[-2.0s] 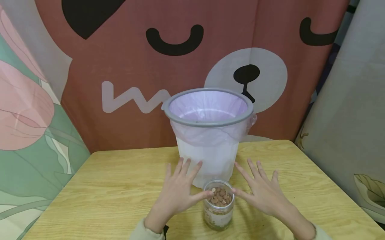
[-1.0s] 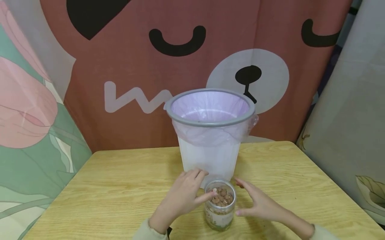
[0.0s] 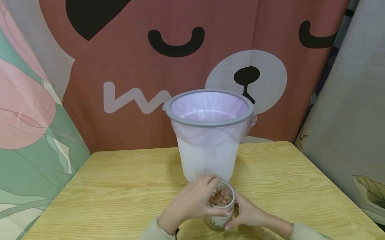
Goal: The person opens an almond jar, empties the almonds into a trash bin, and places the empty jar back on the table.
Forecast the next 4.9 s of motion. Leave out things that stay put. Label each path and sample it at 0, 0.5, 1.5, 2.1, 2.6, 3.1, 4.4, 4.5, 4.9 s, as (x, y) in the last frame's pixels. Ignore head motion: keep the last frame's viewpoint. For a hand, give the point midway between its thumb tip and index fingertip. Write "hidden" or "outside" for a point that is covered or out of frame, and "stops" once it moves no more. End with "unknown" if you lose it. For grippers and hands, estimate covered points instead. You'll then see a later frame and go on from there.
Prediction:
left hand: (228, 198) (230, 201) (226, 192) (226, 189) (230, 193) (230, 195) (225, 193) (224, 193) (227, 189)

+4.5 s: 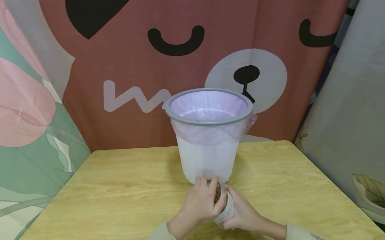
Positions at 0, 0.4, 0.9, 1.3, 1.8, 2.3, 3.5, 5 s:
left hand: (223, 191) (226, 188) (226, 184) (227, 186) (228, 186) (226, 187) (224, 187) (224, 183)

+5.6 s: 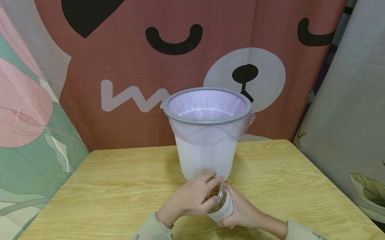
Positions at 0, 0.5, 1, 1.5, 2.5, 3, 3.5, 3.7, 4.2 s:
left hand: (223, 187) (224, 185) (222, 187) (219, 186) (220, 198) (219, 195) (218, 192) (216, 193) (215, 193)

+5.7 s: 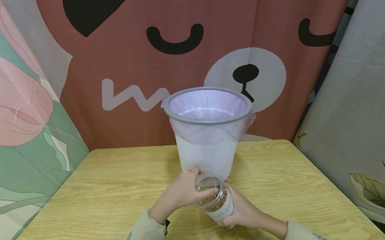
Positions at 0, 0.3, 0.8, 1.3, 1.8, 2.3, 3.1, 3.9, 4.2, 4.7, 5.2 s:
clear round jar lid: (205, 189) (203, 190) (201, 193) (199, 195) (197, 198) (192, 202) (186, 210) (184, 214) (186, 214) (189, 215) (192, 215)
left hand: (210, 185) (209, 186) (209, 188) (211, 189) (209, 194) (204, 198) (198, 210) (190, 214) (189, 216) (189, 219) (187, 226)

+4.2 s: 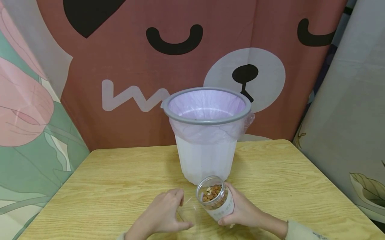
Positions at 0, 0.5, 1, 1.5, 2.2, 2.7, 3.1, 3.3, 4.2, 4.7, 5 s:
clear round jar lid: (186, 214) (189, 214) (192, 215) stops
left hand: (189, 216) (188, 219) (186, 226) (187, 225) (191, 228) (190, 229) (189, 231) (189, 230) (188, 231) (193, 223) (195, 213)

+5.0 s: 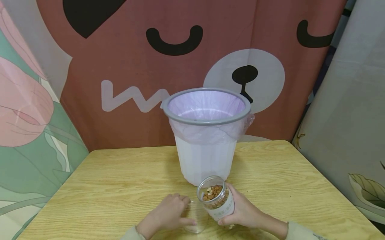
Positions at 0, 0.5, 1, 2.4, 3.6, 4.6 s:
left hand: (195, 213) (190, 197) (185, 173) (170, 126) (175, 113) (174, 112)

